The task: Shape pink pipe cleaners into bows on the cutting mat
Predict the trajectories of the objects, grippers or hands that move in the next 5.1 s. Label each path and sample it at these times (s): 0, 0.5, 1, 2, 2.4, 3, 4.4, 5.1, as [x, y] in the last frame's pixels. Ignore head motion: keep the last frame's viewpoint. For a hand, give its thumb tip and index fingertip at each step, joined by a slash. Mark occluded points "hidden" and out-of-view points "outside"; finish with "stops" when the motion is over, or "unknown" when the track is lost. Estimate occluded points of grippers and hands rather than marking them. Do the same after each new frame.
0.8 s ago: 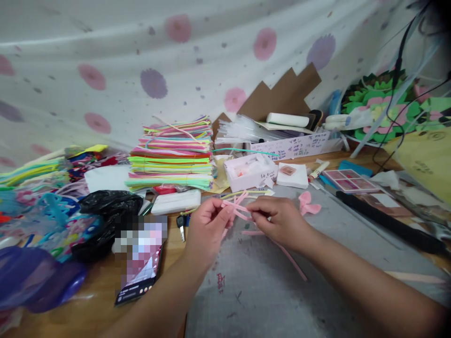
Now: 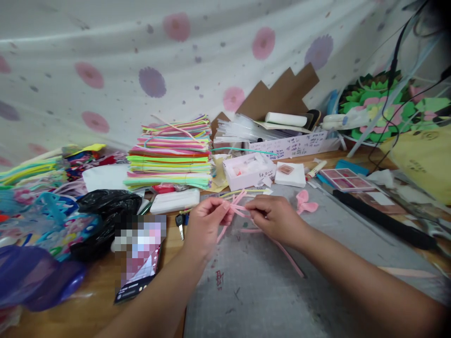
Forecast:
pink pipe cleaner: [237, 209] [239, 208] [237, 207] [234, 208] [244, 222] [246, 259] stops
pink pipe cleaner: [255, 231] [255, 231] [255, 231] [255, 231] [255, 231] [267, 226] [233, 217] [241, 217]
left hand: [231, 202]/[230, 206] [227, 201]/[222, 208] [227, 202]/[221, 208] [225, 203]/[220, 211] [244, 224]/[240, 228] [236, 213]/[230, 220] [234, 208]/[234, 218] [236, 210]/[236, 215]
right hand: [254, 211]/[241, 214] [243, 217]/[242, 209] [243, 212]/[242, 209] [244, 212]/[249, 218] [251, 219]/[254, 222] [280, 222]/[278, 227] [248, 222]/[244, 226] [257, 216]/[248, 221]

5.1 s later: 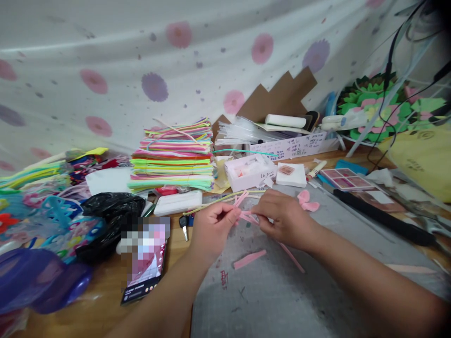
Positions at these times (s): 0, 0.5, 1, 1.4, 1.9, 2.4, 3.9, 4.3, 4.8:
pink pipe cleaner: [247, 216] [243, 211] [248, 210] [249, 209] [254, 225] [254, 221] [258, 212] [263, 220] [258, 231]
left hand: [241, 210]/[240, 216] [234, 204]/[233, 211] [235, 209]/[233, 219] [239, 210]/[236, 220] [255, 224]/[252, 234] [253, 221]/[251, 231] [248, 216]/[247, 226] [252, 223]/[250, 230] [255, 227]/[248, 234]
right hand: [261, 216]/[252, 221] [250, 217]/[244, 205] [260, 213]/[257, 212] [263, 211]/[261, 213] [257, 228]/[256, 229] [255, 225]/[252, 222] [266, 204]/[268, 207] [267, 210]/[271, 212] [258, 225]/[258, 224]

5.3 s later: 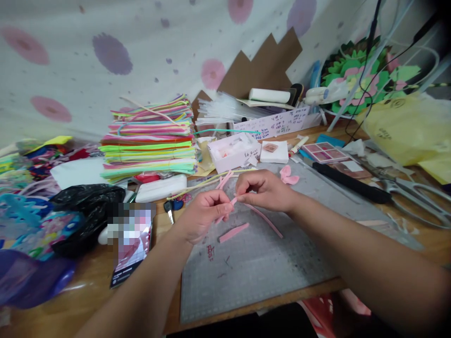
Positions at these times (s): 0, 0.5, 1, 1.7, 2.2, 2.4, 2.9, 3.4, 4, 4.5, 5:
pink pipe cleaner: [231, 204] [226, 201] [225, 200] [236, 220] [228, 225] stops
pink pipe cleaner: [263, 216] [263, 216] [263, 216] [261, 214] [245, 199] [234, 201] [235, 196] [232, 201] [235, 191] [238, 196] [237, 190]
left hand: [234, 206]/[228, 212] [233, 201]/[229, 206] [232, 201]/[227, 209] [228, 222]/[220, 228] [233, 201]/[233, 203] [237, 201]/[238, 205] [236, 202]/[236, 214] [233, 199]/[235, 210] [234, 201]/[230, 212] [237, 208]/[231, 221] [238, 204]/[231, 216]
right hand: [237, 200]/[243, 201] [234, 200]/[235, 198] [231, 198]/[233, 200] [250, 204]/[256, 201] [240, 195]/[244, 195] [231, 188]/[236, 189] [240, 184]/[231, 188] [248, 185]/[234, 192] [244, 184]/[231, 184] [242, 183]/[236, 188] [243, 178]/[230, 181]

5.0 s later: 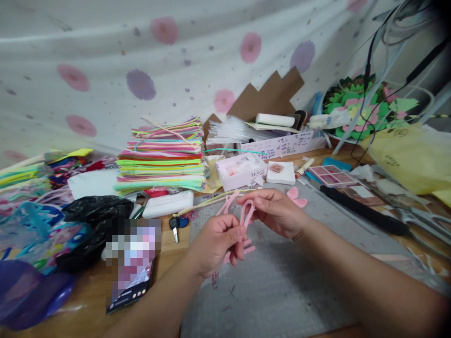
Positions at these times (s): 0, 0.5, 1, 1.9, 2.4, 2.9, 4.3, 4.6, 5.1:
pink pipe cleaner: [247, 243] [247, 243] [247, 243] [247, 243] [247, 243] [247, 243] [244, 204] [236, 210] [236, 218]
pink pipe cleaner: [247, 212] [248, 219] [249, 225] [241, 217] [243, 214] [240, 217] [228, 214] [231, 216] [233, 227]
left hand: [248, 227]/[240, 240] [250, 233]/[242, 244] [252, 236]/[243, 246] [244, 222]/[242, 230] [238, 214]/[238, 227] [241, 221]/[237, 230] [231, 210]/[228, 214] [235, 213]/[230, 212] [235, 214]/[230, 218]
right hand: [254, 201]/[241, 203] [252, 207]/[243, 210] [251, 206]/[249, 213] [239, 214]/[245, 219] [250, 197]/[255, 203] [246, 201]/[249, 206] [249, 210]/[248, 211] [240, 218]/[238, 218] [239, 223]/[238, 225]

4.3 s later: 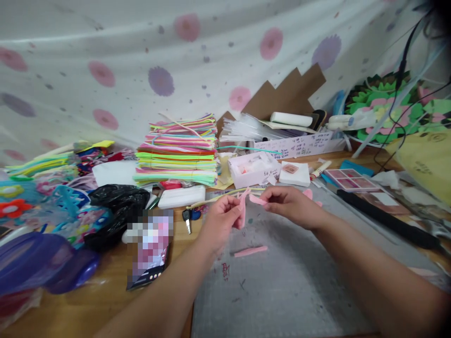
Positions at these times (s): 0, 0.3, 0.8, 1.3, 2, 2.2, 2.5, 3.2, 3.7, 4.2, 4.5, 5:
pink pipe cleaner: [259, 200] [252, 206] [253, 212] [258, 214] [264, 205] [265, 201] [264, 199] [249, 204] [252, 208] [263, 204] stops
pink pipe cleaner: [242, 209] [245, 211] [248, 222] [253, 224] [256, 222] [255, 219] [265, 220] [240, 198] [245, 203] [253, 210] stops
left hand: [245, 205]/[241, 209] [249, 208]/[244, 208] [250, 209]/[244, 213] [246, 208]/[244, 209] [248, 213]/[241, 218] [248, 214]/[243, 219] [259, 228]/[254, 231] [241, 203]/[241, 206] [248, 209]/[245, 214] [255, 218]/[253, 223] [250, 213]/[249, 219] [252, 212]/[247, 220]
right hand: [263, 207]/[262, 208] [255, 213]/[253, 214] [254, 218]/[253, 220] [259, 220]/[257, 220] [269, 214]/[263, 217] [267, 208]/[263, 212] [265, 207]/[263, 208] [253, 208]/[254, 209] [256, 202]/[255, 204] [256, 203]/[256, 196] [256, 208]/[250, 192] [250, 208]/[251, 207]

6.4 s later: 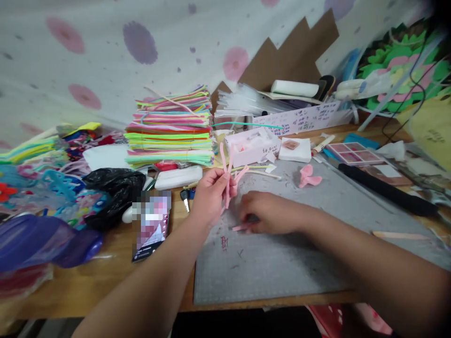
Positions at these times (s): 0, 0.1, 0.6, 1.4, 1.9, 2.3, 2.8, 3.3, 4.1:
pink pipe cleaner: [244, 226] [239, 229] [248, 196] [242, 186] [248, 185] [251, 186] [247, 195] [248, 193] [253, 181]
pink pipe cleaner: [237, 178] [235, 176] [237, 175] [238, 174] [241, 173] [254, 193] [260, 199] [261, 193] [251, 193]
pink pipe cleaner: [228, 178] [225, 174] [230, 177] [228, 175] [233, 182] [240, 180] [242, 196] [244, 190] [251, 180]
left hand: [232, 175]/[229, 180] [233, 176]/[229, 179] [245, 184]/[243, 185] [243, 185]/[239, 189] [236, 177]/[239, 186] [241, 180]/[241, 192] [248, 185]/[249, 200] [252, 190]/[255, 200] [252, 192]/[254, 202]
right hand: [247, 228]/[247, 226] [245, 229]/[247, 230] [244, 190]/[250, 190] [249, 180]/[242, 178] [258, 179]/[247, 185] [253, 185]/[253, 180] [249, 193]/[254, 188] [249, 194]/[248, 188] [268, 163]/[271, 156]

